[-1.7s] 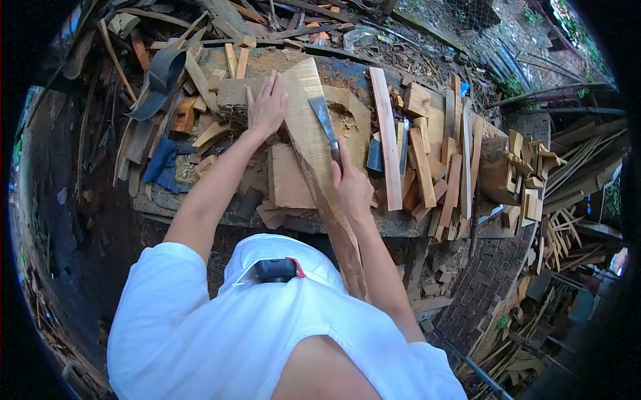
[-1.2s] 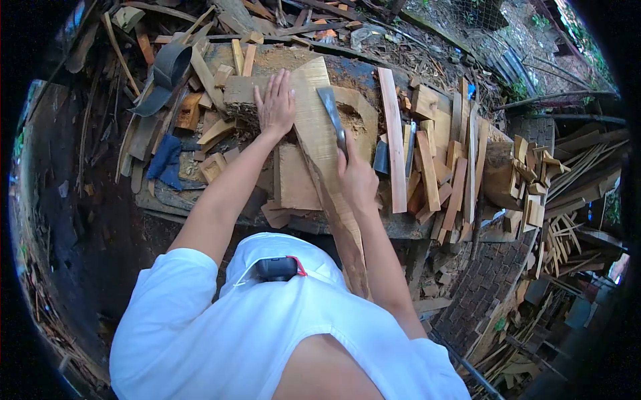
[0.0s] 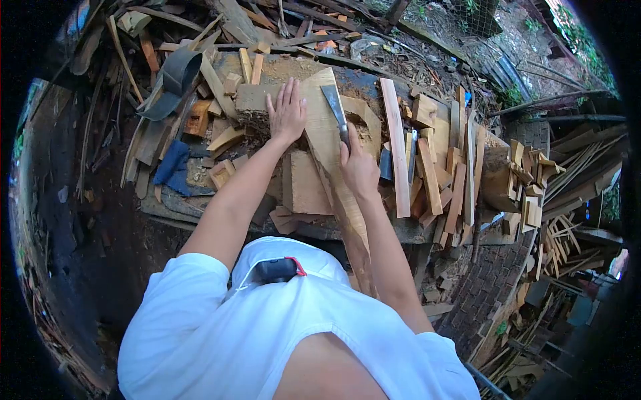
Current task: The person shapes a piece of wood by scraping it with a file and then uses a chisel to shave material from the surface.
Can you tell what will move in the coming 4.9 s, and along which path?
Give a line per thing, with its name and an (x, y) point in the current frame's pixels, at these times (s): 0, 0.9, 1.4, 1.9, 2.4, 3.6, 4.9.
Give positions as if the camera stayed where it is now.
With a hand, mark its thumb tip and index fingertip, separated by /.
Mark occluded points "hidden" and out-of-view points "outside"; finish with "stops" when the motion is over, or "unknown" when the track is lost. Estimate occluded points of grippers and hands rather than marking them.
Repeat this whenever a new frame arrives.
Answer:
wide-bladed chisel with dark handle: (339, 115) (347, 126) (348, 124) (351, 144) (347, 120) (340, 103) (340, 124)
right hand: (344, 144)/(353, 124) (351, 161)/(361, 142) (354, 156)/(362, 137) (358, 179)/(367, 157) (351, 152)/(360, 134) (344, 129)/(353, 112) (346, 156)/(357, 135)

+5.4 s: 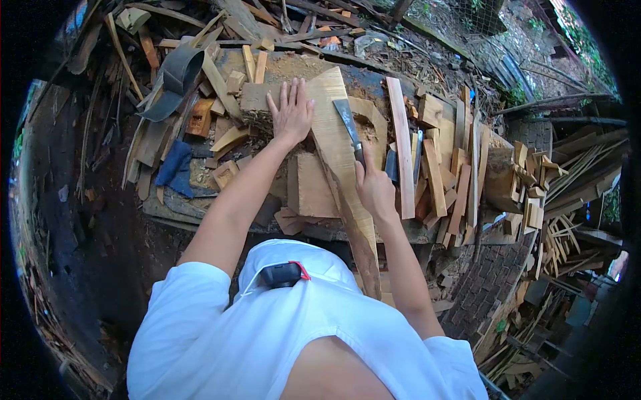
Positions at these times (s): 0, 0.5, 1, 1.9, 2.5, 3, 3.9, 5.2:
wide-bladed chisel with dark handle: (352, 129) (352, 139) (356, 168) (365, 175) (363, 159) (363, 156) (360, 194) (354, 191)
right hand: (356, 160)/(365, 140) (358, 174)/(367, 151) (359, 203)/(373, 177) (367, 210)/(380, 187) (367, 193)/(379, 173) (367, 190)/(378, 171) (364, 227)/(376, 224) (361, 222)/(373, 217)

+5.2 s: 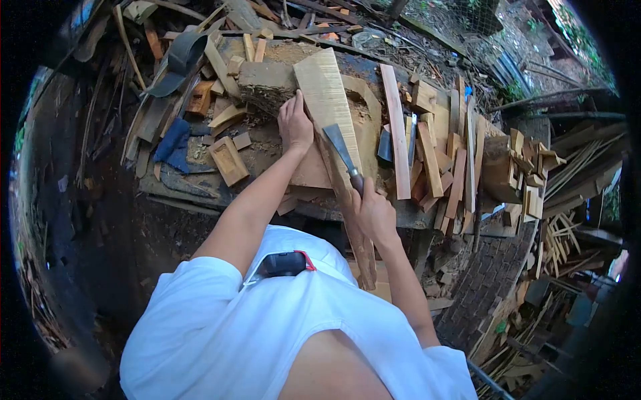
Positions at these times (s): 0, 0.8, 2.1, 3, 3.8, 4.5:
wide-bladed chisel with dark handle: (346, 157) (327, 114) (342, 137) (353, 140) (354, 128) (359, 147)
left hand: (301, 109)/(296, 91) (302, 111)/(297, 95) (310, 106)/(297, 94) (315, 106)/(297, 94) stops
right hand: (352, 187)/(366, 185) (335, 144)/(346, 140) (351, 173)/(364, 168) (358, 175)/(371, 169) (357, 162)/(370, 163) (362, 180)/(373, 179)

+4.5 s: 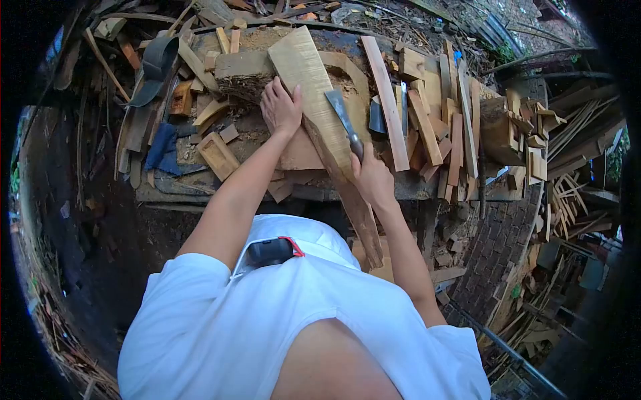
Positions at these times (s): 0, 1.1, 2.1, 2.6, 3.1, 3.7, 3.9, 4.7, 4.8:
wide-bladed chisel with dark handle: (346, 122) (337, 134) (337, 140) (334, 124) (337, 107) (333, 99) (323, 74) (325, 78) (320, 65)
left hand: (299, 88)/(275, 77) (291, 87)/(277, 77) (280, 94)/(276, 79) (290, 88)/(277, 78) (295, 88)/(276, 77) stops
right hand: (353, 157)/(365, 153) (350, 172)/(361, 161) (349, 175)/(360, 164) (344, 157)/(358, 153) (346, 139)/(360, 136) (341, 128)/(355, 123) (331, 102)/(346, 99) (335, 111)/(351, 108) (329, 94)/(344, 91)

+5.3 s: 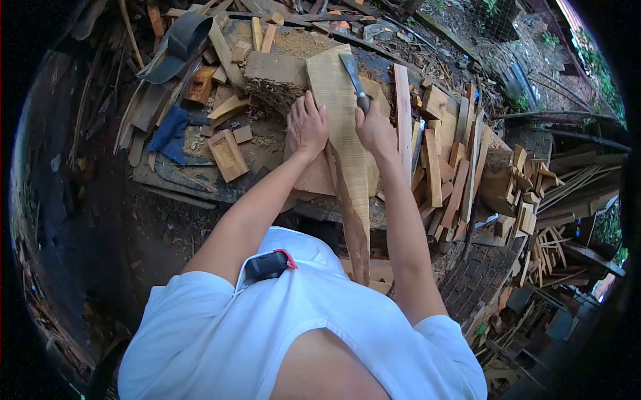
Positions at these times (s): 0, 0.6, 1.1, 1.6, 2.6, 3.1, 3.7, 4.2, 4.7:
wide-bladed chisel with dark handle: (356, 79) (355, 66) (346, 76) (356, 171) (361, 204) (362, 208) (366, 194) (369, 180) (367, 167)
long tapered pale wooden plank: (346, 148) (348, 150) (347, 152) (344, 156) (347, 163) (350, 162) stops
left hand: (324, 107)/(307, 91) (323, 107)/(308, 92) (323, 107)/(308, 91) (326, 107)/(310, 91) (330, 123)/(313, 105) (335, 127)/(317, 105) stops
right hand: (357, 109)/(371, 112) (355, 91)/(369, 90) (347, 106)/(361, 107) (360, 207)/(370, 207) (360, 241)/(372, 239) (360, 242)/(372, 237) (363, 230)/(375, 230) (366, 215)/(378, 216) (366, 202)/(378, 202)

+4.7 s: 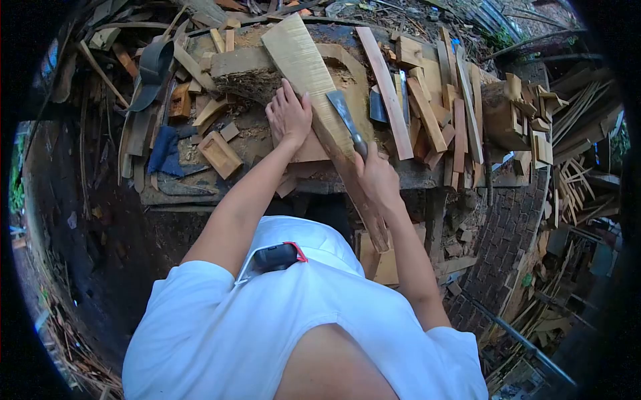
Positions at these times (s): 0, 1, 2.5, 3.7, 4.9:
wide-bladed chisel with dark handle: (348, 121) (341, 128) (339, 118) (329, 72) (330, 75)
right hand: (356, 156)/(370, 154) (353, 164)/(367, 161) (351, 154)/(366, 149) (339, 101)/(355, 101) (339, 105)/(355, 103)

